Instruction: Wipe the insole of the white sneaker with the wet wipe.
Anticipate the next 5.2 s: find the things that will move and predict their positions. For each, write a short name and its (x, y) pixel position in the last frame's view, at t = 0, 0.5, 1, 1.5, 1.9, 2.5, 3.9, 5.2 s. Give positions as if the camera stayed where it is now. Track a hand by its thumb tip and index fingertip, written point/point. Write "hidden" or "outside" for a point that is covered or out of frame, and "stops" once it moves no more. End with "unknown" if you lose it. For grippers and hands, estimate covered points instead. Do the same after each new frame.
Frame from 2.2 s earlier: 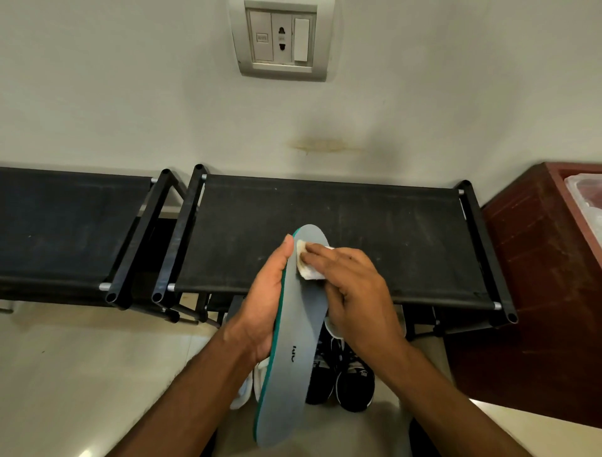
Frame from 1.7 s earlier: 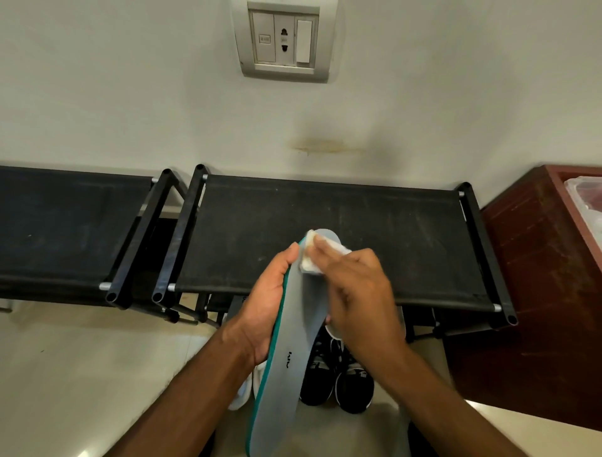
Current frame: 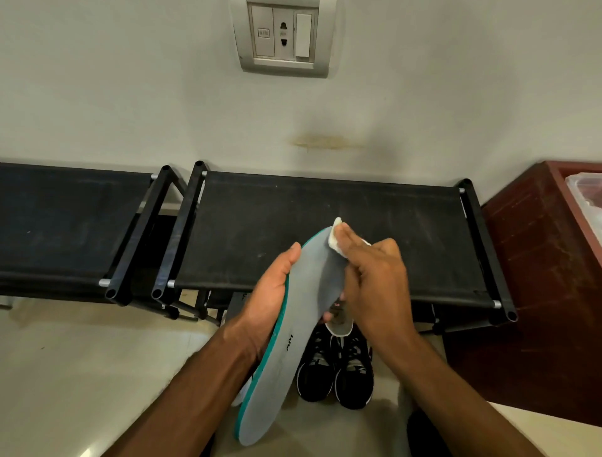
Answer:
folded white wet wipe: (340, 238) (325, 250) (311, 261) (308, 269) (317, 266) (313, 270) (339, 259) (334, 249)

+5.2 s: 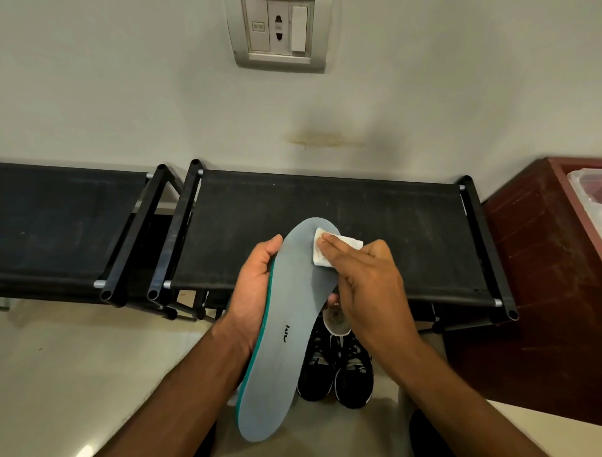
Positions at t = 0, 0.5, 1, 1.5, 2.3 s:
grey insole with teal edge: (290, 318) (288, 306) (287, 305) (300, 312) (292, 301)
folded white wet wipe: (332, 249) (305, 267) (313, 265) (338, 243) (292, 275)
left hand: (288, 242)/(325, 257) (281, 240)/(315, 251) (271, 238)/(305, 248) (301, 253)/(333, 266) (275, 234)/(318, 253)
right hand: (329, 264)/(327, 254) (316, 280)/(302, 253) (315, 284)/(302, 257) (351, 259)/(341, 229) (306, 288)/(289, 264)

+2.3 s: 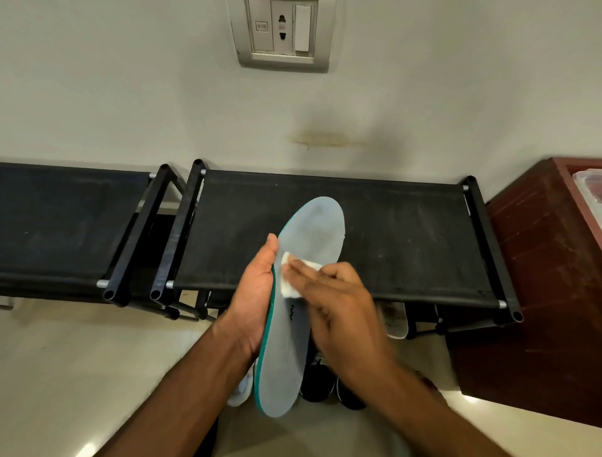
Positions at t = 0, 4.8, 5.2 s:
grey insole with teal edge: (295, 302) (305, 287) (315, 297)
folded white wet wipe: (295, 275) (318, 256) (320, 252)
left hand: (278, 234)/(321, 253) (281, 240)/(327, 256) (299, 247)/(336, 262)
right hand: (309, 289)/(292, 264) (329, 274)/(309, 245) (333, 269)/(311, 241)

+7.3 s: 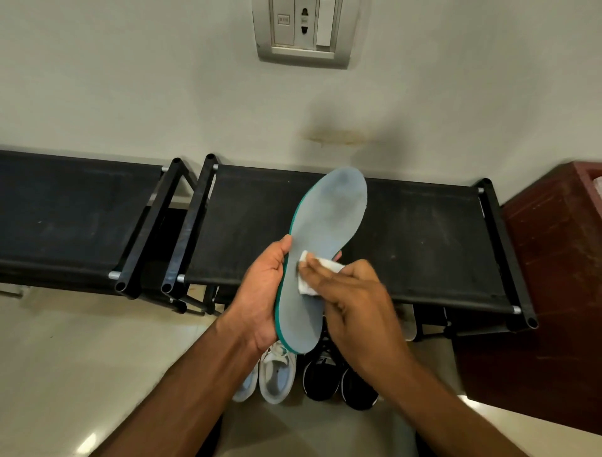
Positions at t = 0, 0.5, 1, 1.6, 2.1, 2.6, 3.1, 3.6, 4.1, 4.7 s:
grey insole with teal edge: (313, 253) (312, 255) (317, 263) (315, 262) (307, 257) (317, 244) (290, 245) (288, 245) (289, 246) (305, 252)
folded white wet wipe: (315, 273) (307, 280) (332, 256) (303, 273) (291, 283) (317, 270) (285, 303) (282, 307) (297, 296) (297, 286)
left hand: (290, 235)/(325, 246) (290, 237)/(324, 245) (306, 238)/(340, 247) (299, 236)/(341, 251) (276, 229)/(325, 252) (294, 238)/(328, 244) (271, 232)/(301, 232) (269, 232)/(298, 230) (270, 235)/(297, 231) (289, 239)/(321, 246)
right hand: (321, 294)/(301, 266) (310, 293)/(300, 264) (341, 268)/(327, 241) (315, 284)/(300, 253) (299, 298)/(281, 267) (323, 280)/(309, 253) (300, 314)/(272, 288) (298, 319)/(269, 292) (305, 312)/(282, 281) (306, 299)/(284, 269)

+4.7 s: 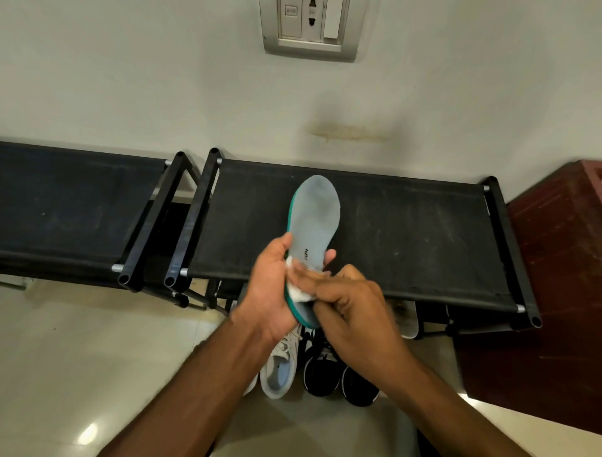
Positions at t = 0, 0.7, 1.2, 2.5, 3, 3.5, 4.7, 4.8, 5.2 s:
grey insole with teal edge: (309, 248) (287, 236) (319, 244) (333, 262) (318, 252) (337, 268) (308, 278) (313, 274) (315, 257)
folded white wet wipe: (301, 281) (289, 303) (335, 250) (343, 254) (350, 249) (352, 237) (297, 288) (310, 273) (298, 289)
left hand: (293, 235)/(324, 242) (271, 221)/(299, 223) (298, 236)/(329, 238) (315, 247)/(347, 257) (305, 231)/(337, 238) (317, 234)/(352, 242) (296, 229)/(335, 241) (306, 238)/(331, 254) (305, 235)/(340, 247)
right hand: (309, 295)/(288, 264) (301, 312)/(275, 285) (343, 267)/(330, 236) (339, 271)/(330, 242) (360, 263)/(348, 230) (360, 256)/(354, 223) (317, 289)/(298, 268) (327, 277)/(310, 258) (315, 294)/(295, 275)

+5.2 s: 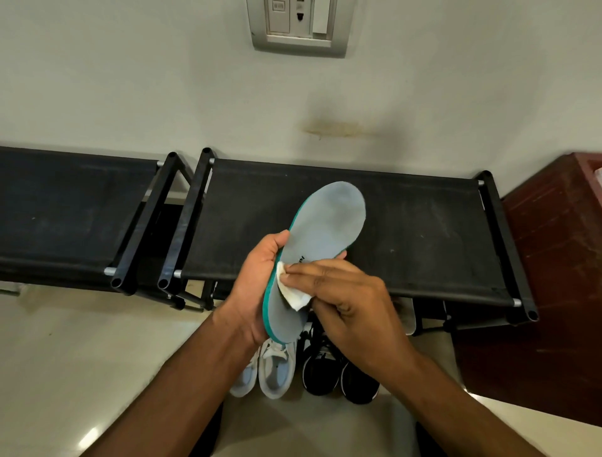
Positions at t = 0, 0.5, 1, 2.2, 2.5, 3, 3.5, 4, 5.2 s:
grey insole with teal edge: (309, 255) (309, 257) (314, 264) (302, 249) (319, 248) (307, 244) (302, 243) (324, 254) (333, 326)
folded white wet wipe: (293, 287) (291, 295) (305, 273) (278, 306) (313, 266) (306, 282) (283, 308) (318, 270) (363, 351)
left hand: (298, 233)/(334, 245) (294, 239)/(333, 248) (310, 241)/(340, 254) (276, 221)/(311, 233) (299, 237)/(330, 240) (287, 236)/(319, 242) (284, 232)/(313, 241) (309, 247)/(337, 258) (312, 313)/(325, 307)
right hand: (309, 293)/(289, 273) (312, 295)/(288, 277) (323, 279)/(302, 259) (300, 305)/(275, 289) (327, 276)/(306, 256) (324, 285)/(302, 269) (306, 302)/(283, 287) (339, 269)/(317, 251) (369, 341)/(343, 318)

